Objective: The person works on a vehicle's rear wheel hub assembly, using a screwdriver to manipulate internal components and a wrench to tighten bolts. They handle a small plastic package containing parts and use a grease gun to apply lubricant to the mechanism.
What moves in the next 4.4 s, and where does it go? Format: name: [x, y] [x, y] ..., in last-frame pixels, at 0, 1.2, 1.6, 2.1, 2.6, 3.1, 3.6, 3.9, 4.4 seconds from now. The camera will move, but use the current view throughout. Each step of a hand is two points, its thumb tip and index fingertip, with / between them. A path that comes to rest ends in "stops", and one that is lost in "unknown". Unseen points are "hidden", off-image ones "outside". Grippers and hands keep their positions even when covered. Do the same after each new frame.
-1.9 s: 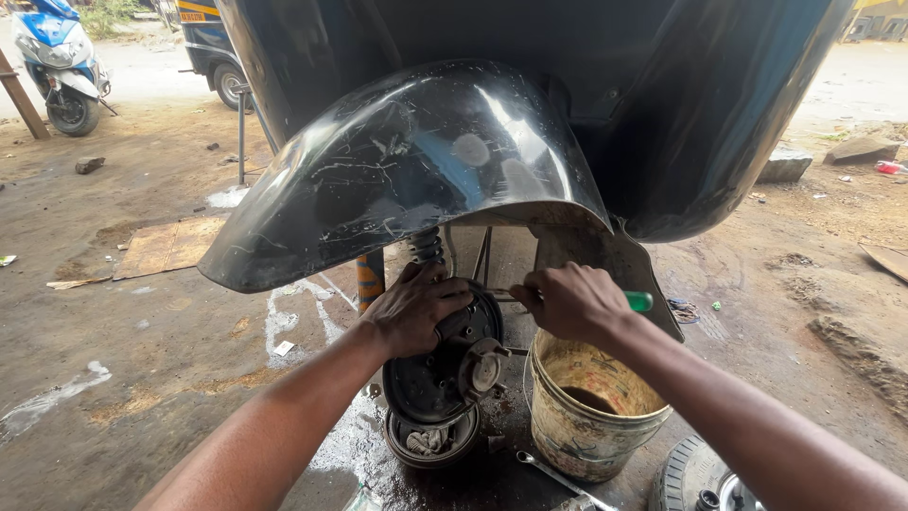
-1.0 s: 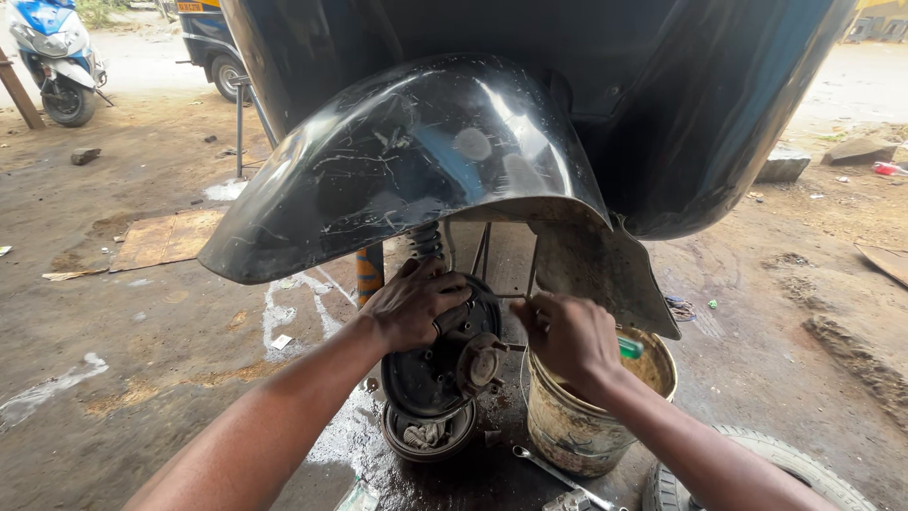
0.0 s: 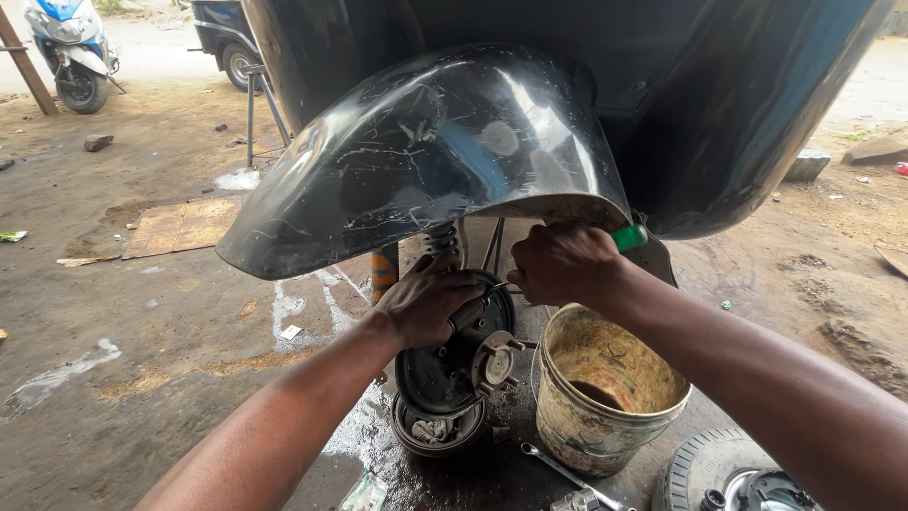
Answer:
green-handled screwdriver: [567, 260] [525, 247] [540, 275] [576, 331] [573, 347] [569, 327] [557, 352] [538, 348] [556, 338]
left hand: [468, 312]/[483, 287] [456, 319]/[482, 295] [453, 319]/[472, 301] [451, 308]/[480, 289] [445, 318]/[481, 292] [446, 314]/[480, 290] [439, 319]/[466, 300] [444, 322]/[472, 297] [445, 341]/[487, 289]
right hand: [513, 278]/[539, 277] [527, 287]/[507, 293] [508, 303]/[512, 315] [530, 326]/[539, 334] [527, 333]/[517, 333] [564, 346]/[532, 320] [557, 373]/[529, 328] [544, 369]/[520, 338] [574, 357]/[533, 324]

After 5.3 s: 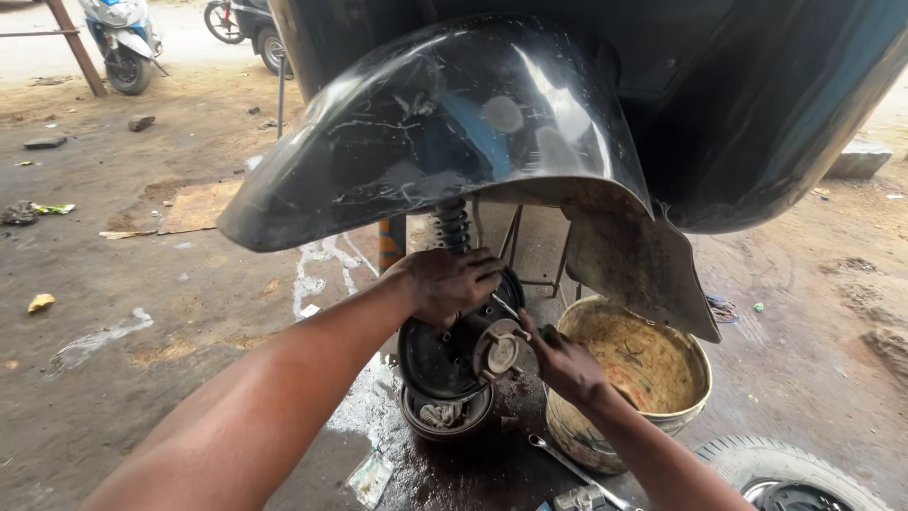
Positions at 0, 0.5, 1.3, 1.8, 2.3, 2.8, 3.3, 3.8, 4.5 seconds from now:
green-handled screwdriver: [541, 334] [575, 319] [535, 339] [566, 314] [557, 327] [543, 342] [556, 331] [570, 322] [546, 340]
right hand: [535, 337]/[526, 301] [577, 338]/[547, 302] [532, 365]/[516, 324] [579, 332]/[547, 298] [578, 348]/[538, 306] [554, 360]/[527, 324] [555, 346]/[534, 312] [572, 333]/[541, 300] [544, 364]/[528, 326]

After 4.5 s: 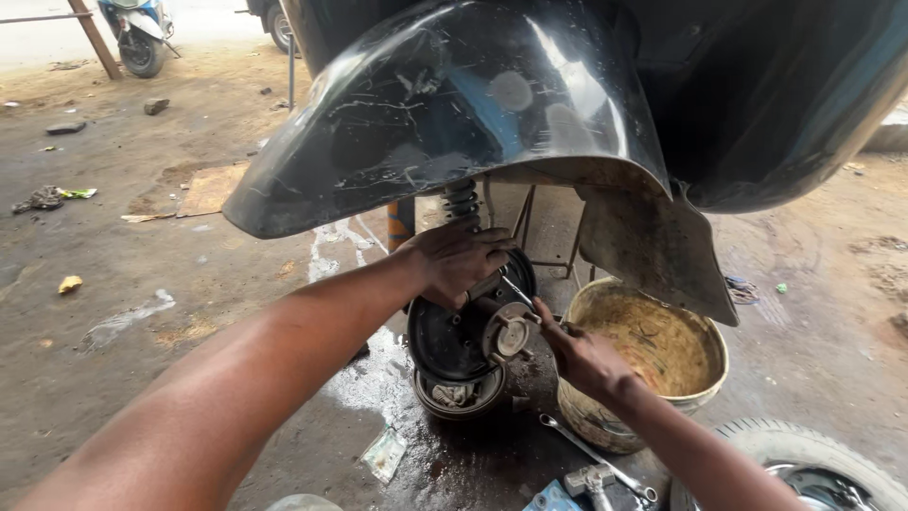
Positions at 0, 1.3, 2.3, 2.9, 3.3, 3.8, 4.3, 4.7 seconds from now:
green-handled screwdriver: [556, 322] [628, 312] [736, 385] [727, 401] [744, 405] [722, 409] [715, 438] [710, 449]
small metal brake piston: hidden hidden [622, 330] [616, 354] [627, 366] [606, 359] [612, 360] [620, 367]
left hand: [456, 309]/[505, 256] [482, 286]/[486, 269] [629, 310]/[635, 345] [618, 335]/[615, 367] [627, 342]/[619, 369] [619, 355]/[619, 358] [623, 375]/[611, 340] [640, 372]/[630, 345]
right hand: [555, 346]/[538, 308] [620, 324]/[610, 288] [729, 398]/[728, 381] [718, 412]/[713, 401] [741, 418]/[737, 406] [725, 427]/[712, 402] [705, 453]/[690, 422] [703, 466]/[693, 433]

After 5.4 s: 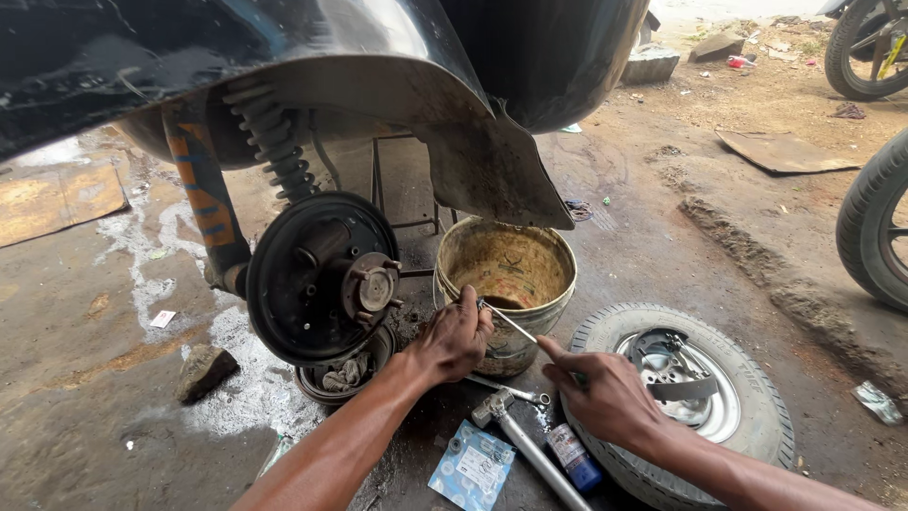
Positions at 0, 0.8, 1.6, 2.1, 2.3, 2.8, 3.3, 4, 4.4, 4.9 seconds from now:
green-handled screwdriver: [555, 355] [557, 330] [558, 331] [541, 336] [535, 345] [564, 334] [573, 352] [561, 354] [571, 353] [584, 333]
small metal brake piston: [480, 302] [486, 277] [484, 284] [468, 278] [470, 282] [475, 305] [485, 337] [475, 331] [490, 346] [493, 330]
left hand: [479, 327]/[467, 286] [493, 278]/[490, 291] [473, 274]/[482, 288] [449, 253]/[469, 300] [450, 260]/[466, 304] [467, 281]/[469, 325] [487, 311]/[482, 345] [469, 312]/[469, 345] [495, 326]/[481, 356] [503, 310]/[503, 332]
right hand: [553, 371]/[544, 356] [555, 347]/[551, 327] [556, 346]/[549, 333] [543, 354]/[531, 330] [533, 364]/[526, 355] [562, 357]/[549, 347] [577, 366]/[565, 357] [554, 376]/[547, 362] [581, 370]/[569, 357] [595, 347]/[578, 336]

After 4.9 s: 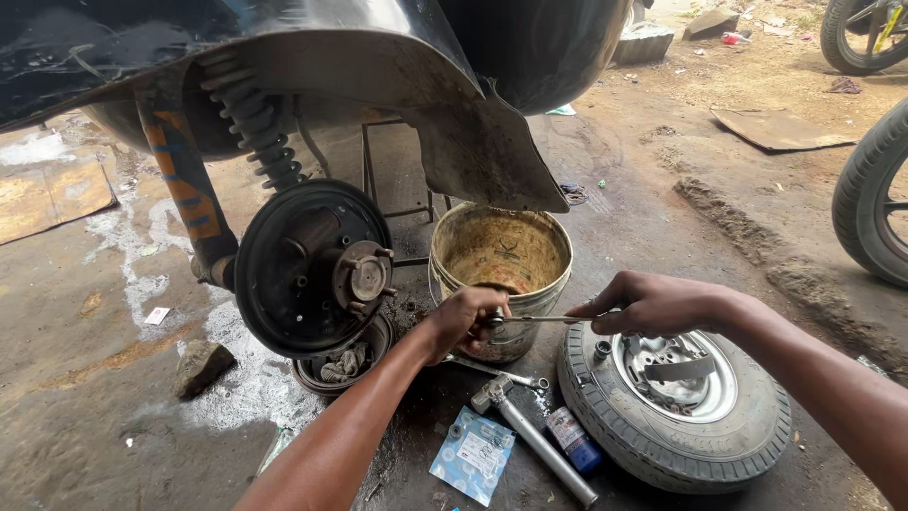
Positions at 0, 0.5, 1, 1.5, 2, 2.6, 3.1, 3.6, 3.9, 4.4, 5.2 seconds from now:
green-handled screwdriver: [585, 318] [575, 314] [586, 332] [592, 330] [652, 371] [552, 390] [539, 397] [549, 389] [559, 379] [565, 371] [570, 364]
small metal brake piston: [492, 318] [489, 313] [492, 336] [523, 320] hidden hidden hidden [495, 383] [513, 380] [518, 378] [534, 376]
small black rubber seal ring: [455, 430] [455, 430] [455, 430] [455, 430] [455, 430] [455, 430] [478, 408] [500, 387] [522, 384] [530, 379] [544, 375]
left hand: [502, 298]/[503, 320] [489, 303]/[499, 314] [497, 322]/[494, 336] [533, 310]/[528, 322] [448, 370]/[442, 367] [470, 396]/[448, 406] [442, 432]/[446, 410] [498, 407]/[489, 399] [516, 382]/[520, 380] [523, 380]/[521, 376] [538, 384]/[536, 378]
right hand: [596, 331]/[579, 321] [571, 324]/[576, 322] [587, 340]/[589, 333] [580, 333]/[602, 346] [661, 383]/[633, 359] [541, 404]/[538, 395] [526, 406]/[525, 401] [521, 395]/[519, 396] [530, 384]/[525, 389] [535, 381]/[534, 380] [547, 379]/[551, 374]

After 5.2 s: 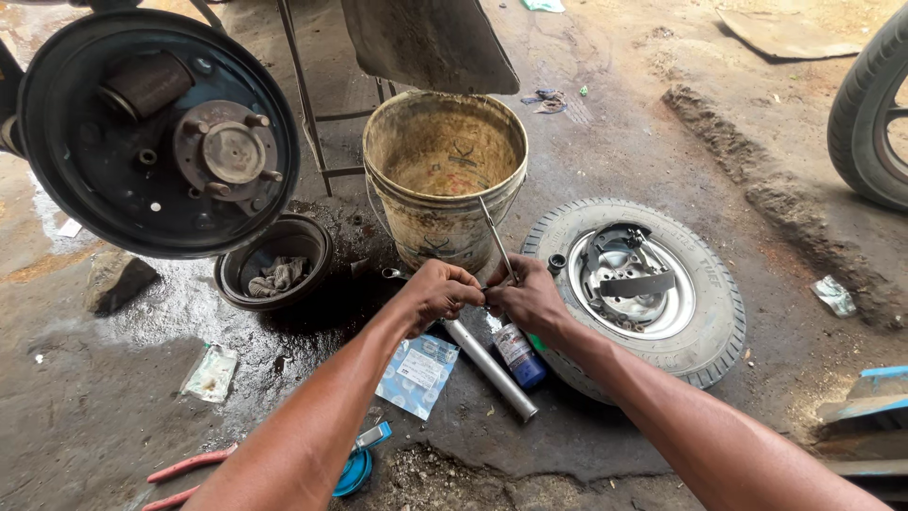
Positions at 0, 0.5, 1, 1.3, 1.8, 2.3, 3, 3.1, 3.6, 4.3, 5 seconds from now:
green-handled screwdriver: [515, 280] [517, 278] [523, 268] [539, 274] [533, 275] [523, 274] [525, 275] [521, 270] [530, 270] [530, 271] [521, 306]
small metal brake piston: [475, 292] [480, 285] [479, 278] [481, 287] [479, 282] [478, 288] [491, 288] [489, 290] [481, 273] [485, 270] [460, 266]
small black rubber seal ring: [484, 291] [489, 284] [508, 272] [516, 279] [508, 284] [497, 281] [497, 284] [499, 284] [492, 270] [495, 268] [469, 265]
left hand: [478, 301]/[478, 295] [482, 286]/[482, 284] [485, 290]/[486, 274] [495, 296]/[485, 284] [494, 295]/[485, 286] [495, 306]/[492, 305] [504, 307]/[496, 303] [492, 281]/[500, 305] [489, 288]/[487, 286] [484, 272]/[484, 284] [464, 270]/[456, 271]
right hand: [488, 295]/[492, 290] [494, 283]/[493, 279] [509, 269]/[503, 260] [520, 288]/[507, 277] [511, 286]/[501, 284] [501, 283]/[499, 279] [502, 288]/[502, 281] [501, 284]/[499, 279] [499, 277]/[496, 268] [502, 277]/[498, 267] [518, 309]/[517, 314]

